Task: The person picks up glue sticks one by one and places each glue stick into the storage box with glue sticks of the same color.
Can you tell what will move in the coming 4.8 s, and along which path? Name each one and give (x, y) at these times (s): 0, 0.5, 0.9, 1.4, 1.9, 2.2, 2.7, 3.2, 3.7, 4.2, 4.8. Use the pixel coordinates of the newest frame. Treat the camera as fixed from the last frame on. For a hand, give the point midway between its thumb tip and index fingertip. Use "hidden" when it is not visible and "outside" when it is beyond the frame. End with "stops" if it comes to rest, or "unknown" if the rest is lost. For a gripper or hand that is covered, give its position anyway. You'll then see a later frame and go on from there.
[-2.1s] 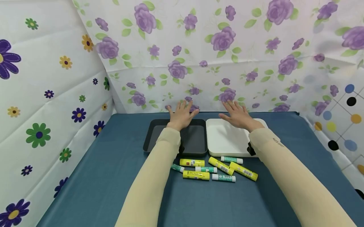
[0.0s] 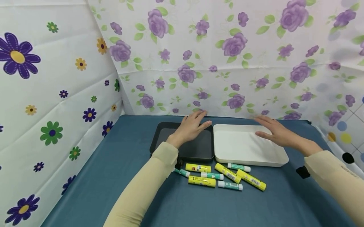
left hand: (207, 117) (214, 124) (216, 130) (219, 138) (219, 147) (221, 152) (222, 156) (223, 161) (222, 166) (220, 170) (212, 175)
right hand: (250, 126) (257, 130) (263, 132) (267, 134) (271, 136) (272, 137) (277, 141) (278, 143) (276, 144) stops

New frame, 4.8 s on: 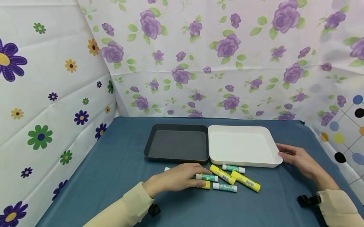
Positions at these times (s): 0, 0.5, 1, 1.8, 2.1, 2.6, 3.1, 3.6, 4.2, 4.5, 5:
left hand: (207, 177) (201, 182) (200, 183) (199, 185) (198, 185) (198, 185) (198, 185) (197, 185) (198, 185) (198, 185) (199, 180)

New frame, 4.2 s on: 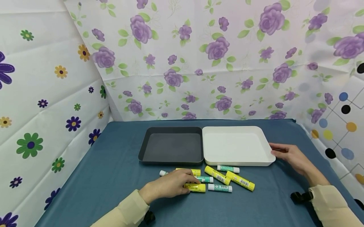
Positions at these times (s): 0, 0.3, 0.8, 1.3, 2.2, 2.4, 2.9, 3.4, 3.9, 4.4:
yellow glue stick: (193, 187) (193, 187) (194, 183) (193, 169) (184, 148) (183, 145) (180, 140) (178, 135) stops
left hand: (193, 187) (193, 187) (194, 182) (193, 168) (183, 147) (183, 145) (181, 139) (179, 133) stops

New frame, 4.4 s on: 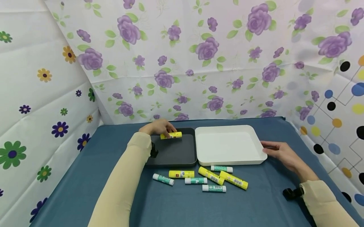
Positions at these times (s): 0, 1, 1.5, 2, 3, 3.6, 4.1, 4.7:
yellow glue stick: (171, 136) (171, 137) (170, 137) (170, 138) (171, 143) stops
left hand: (172, 134) (171, 136) (169, 135) (169, 135) (169, 136) (169, 133) (171, 142) (172, 148)

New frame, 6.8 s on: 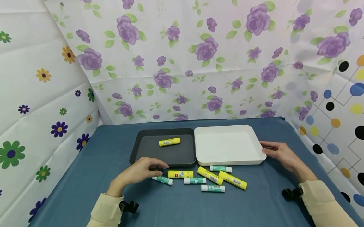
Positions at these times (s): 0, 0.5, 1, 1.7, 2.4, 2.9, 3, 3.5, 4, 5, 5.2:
green and white glue stick: (162, 180) (162, 180) (163, 180) (163, 184) (165, 182) (167, 175) (167, 174) (172, 168) (180, 159) (198, 152) (200, 150)
left hand: (164, 169) (164, 173) (163, 176) (163, 182) (164, 179) (167, 173) (167, 171) (172, 165) (179, 158) (196, 150) (198, 149)

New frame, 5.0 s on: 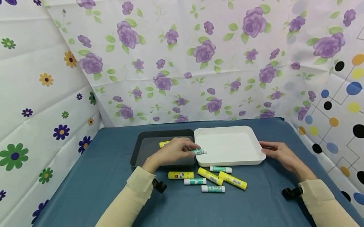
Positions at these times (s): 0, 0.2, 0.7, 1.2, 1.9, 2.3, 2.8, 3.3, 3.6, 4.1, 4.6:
green and white glue stick: (197, 152) (199, 150) (205, 146) (208, 142) (214, 135) (215, 132) (214, 132) (218, 131) stops
left hand: (195, 151) (197, 149) (202, 145) (206, 140) (211, 133) (212, 131) (212, 130) (216, 130) stops

